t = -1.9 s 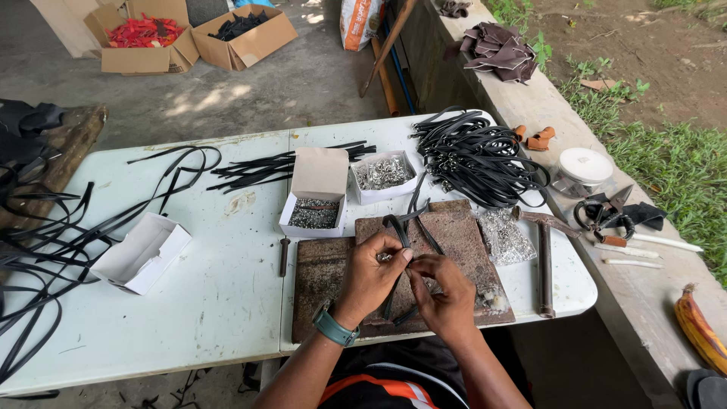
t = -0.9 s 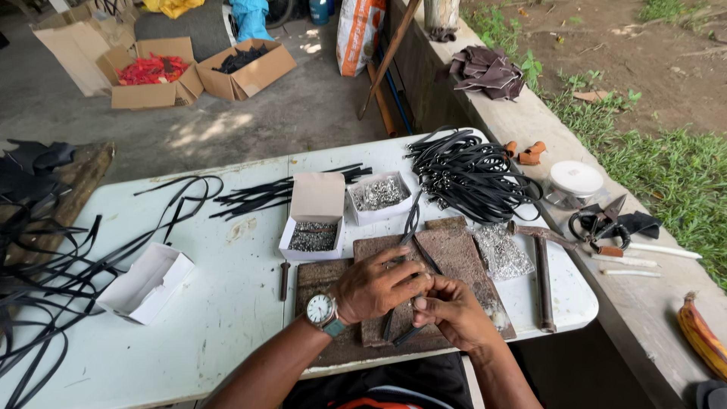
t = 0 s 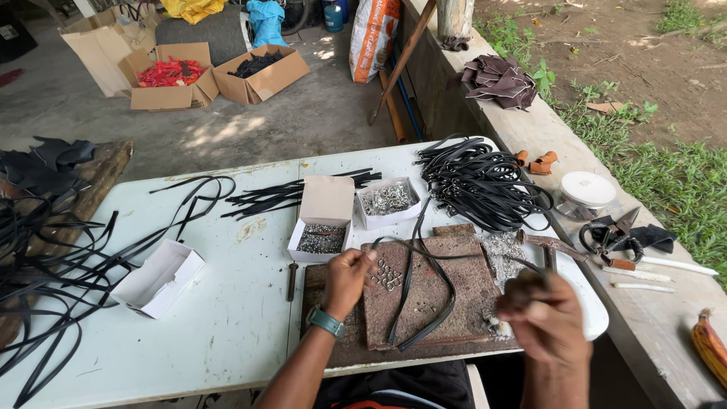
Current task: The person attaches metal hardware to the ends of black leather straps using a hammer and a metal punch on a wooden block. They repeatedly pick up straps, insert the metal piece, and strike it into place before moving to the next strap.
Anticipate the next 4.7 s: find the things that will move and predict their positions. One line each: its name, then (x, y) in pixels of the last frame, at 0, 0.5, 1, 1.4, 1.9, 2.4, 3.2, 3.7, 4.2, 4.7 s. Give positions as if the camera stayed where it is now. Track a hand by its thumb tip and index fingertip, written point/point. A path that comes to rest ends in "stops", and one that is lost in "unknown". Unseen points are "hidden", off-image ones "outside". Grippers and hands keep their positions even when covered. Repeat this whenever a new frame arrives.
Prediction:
black leather strap: (448, 256) (453, 249) (466, 255) (472, 253) (467, 249) (454, 255) (443, 260) (430, 262) (457, 260) (444, 259)
small metal swivel clasp: hidden hidden hidden (395, 277) (412, 265) (415, 272) (401, 279) (390, 276) (391, 275) (401, 286)
left hand: (373, 255)/(374, 262) (414, 289)/(414, 283) (395, 261)/(394, 262) (397, 262)/(396, 267) (409, 266)/(411, 258) (414, 279)/(413, 268) (395, 285)/(396, 276) (389, 280)/(385, 265) (387, 277)/(385, 270) (398, 292)/(400, 285)
right hand: (533, 308)/(532, 296) (427, 281)/(431, 279) (437, 275)/(440, 276) (436, 276)/(440, 276) (430, 267)/(433, 266) (430, 269)/(430, 269) (409, 279)/(411, 277) (406, 280)/(404, 277) (405, 286)/(406, 277) (407, 293)/(409, 286)

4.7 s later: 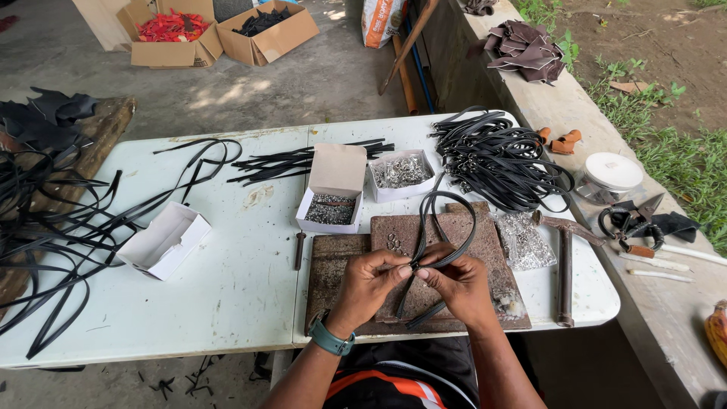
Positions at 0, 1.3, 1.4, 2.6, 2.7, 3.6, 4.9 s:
black leather strap: (460, 241) (494, 270) (495, 271) (494, 277) (494, 283) (466, 267) (490, 278)

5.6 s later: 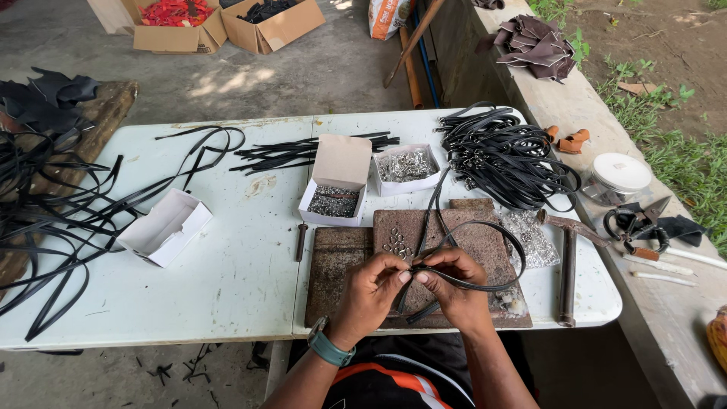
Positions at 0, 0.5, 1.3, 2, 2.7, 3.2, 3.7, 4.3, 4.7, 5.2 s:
black leather strap: (494, 282) (494, 289) (475, 274) (408, 274) (397, 258) (412, 257) (407, 263) (369, 281) (371, 282) (381, 288)
left hand: (410, 274)/(407, 270) (407, 278)/(401, 273) (403, 279)/(399, 263) (357, 284)/(358, 281) (344, 288)/(342, 280) (342, 301)/(341, 300) (343, 288)/(338, 295) (346, 288)/(340, 292) (349, 288)/(346, 286) (345, 288)/(346, 288)
right hand: (419, 276)/(426, 265) (413, 279)/(426, 273) (409, 269)/(420, 266) (446, 273)/(445, 259) (367, 313)/(362, 287) (367, 306)/(355, 279) (363, 312)/(356, 296) (342, 191)/(351, 208) (338, 190)/(349, 205) (343, 192)/(341, 191)

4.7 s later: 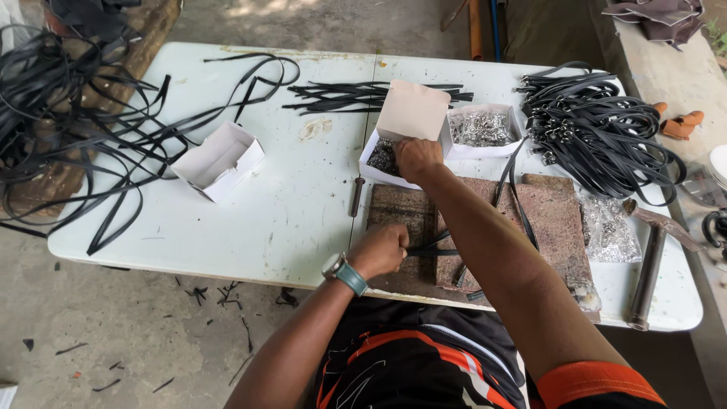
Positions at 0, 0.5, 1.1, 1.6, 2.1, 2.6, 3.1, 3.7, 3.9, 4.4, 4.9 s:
black leather strap: (429, 248) (445, 254) (495, 247) (508, 237) (502, 256) (499, 257) (435, 258) (502, 262) (500, 258) (472, 263) (472, 263)
metal hammer: (653, 252) (653, 252) (653, 252) (653, 252) (653, 252) (653, 252) (653, 252) (653, 252) (653, 252) (653, 252) (670, 247)
metal punch: (357, 197) (357, 197) (357, 197) (357, 197) (357, 197) (357, 197) (357, 197) (354, 193) (385, 231) (402, 240) (407, 243)
left hand: (407, 250)/(403, 248) (402, 251)/(402, 250) (402, 249)/(404, 248) (409, 248)/(407, 245) (404, 257)/(401, 255) (396, 257)/(392, 254) (394, 258)/(392, 255) (360, 208)/(352, 205) (393, 241)/(387, 227) (407, 250)/(401, 236) (409, 250)/(406, 235)
right hand: (400, 142)/(409, 159) (408, 145)/(406, 144) (440, 256)/(421, 256) (420, 240)/(417, 243) (413, 259)/(413, 239) (412, 258)/(411, 238) (408, 257)/(401, 233) (417, 262)/(402, 230) (412, 259)/(403, 222) (577, 221)/(601, 198) (653, 272)/(665, 276)

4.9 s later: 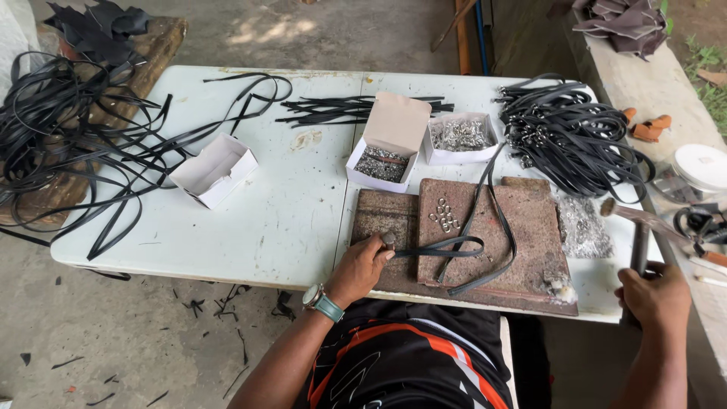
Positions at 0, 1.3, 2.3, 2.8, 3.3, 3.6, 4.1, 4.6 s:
black leather strap: (443, 248) (443, 248) (443, 248) (443, 248) (475, 258) (483, 261) (485, 259) (490, 269)
metal hammer: (640, 245) (495, 225) (630, 271) (638, 269) (666, 278) stops
metal punch: (387, 243) (380, 249) (348, 208) (355, 207) stops
small metal swivel clasp: hidden hidden (377, 261) (377, 251) (409, 243) (415, 257) (423, 254) (430, 271)
left hand: (391, 251)/(389, 237) (384, 258)/(374, 252) (345, 219)/(339, 217) (384, 258)/(383, 244) (418, 252)/(415, 233) (423, 264)/(426, 250) (435, 271)/(435, 246) (437, 276)/(437, 267)
right hand: (626, 270)/(640, 275) (487, 251)/(496, 224) (620, 267)/(640, 270) (646, 256)/(669, 250) (421, 262)/(427, 236) (432, 269)/(432, 251) (437, 268)/(438, 252) (458, 279)/(449, 264)

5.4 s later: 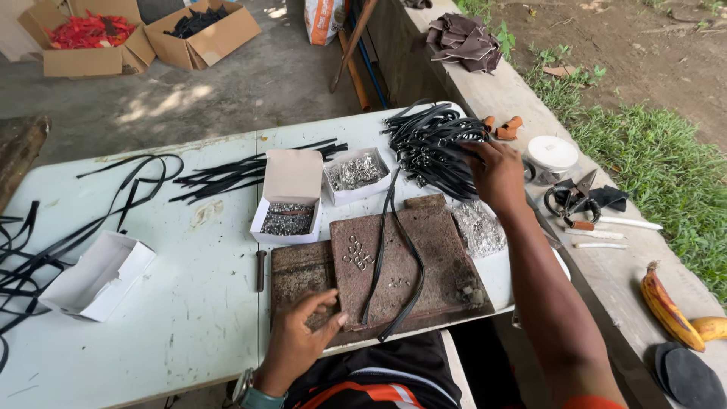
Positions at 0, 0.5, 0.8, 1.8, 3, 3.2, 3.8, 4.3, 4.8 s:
black leather strap: (394, 239) (394, 239) (394, 239) (393, 247) (393, 224) (393, 229) (379, 236) (399, 266) (424, 258)
left hand: (344, 317)/(336, 290) (337, 327)/(330, 313) (329, 326)/(326, 315) (380, 302)/(377, 293) (389, 301)/(393, 294) (388, 281)/(382, 279) (387, 280)/(380, 281) (364, 277)/(369, 258) (418, 263)/(426, 247)
right hand: (467, 159)/(465, 146) (483, 213)/(481, 207) (484, 230)/(486, 231) (494, 221)/(496, 215) (404, 276)/(400, 273) (411, 281)/(411, 274) (389, 293)/(390, 290) (396, 293)/(397, 289) (422, 288)/(419, 285)

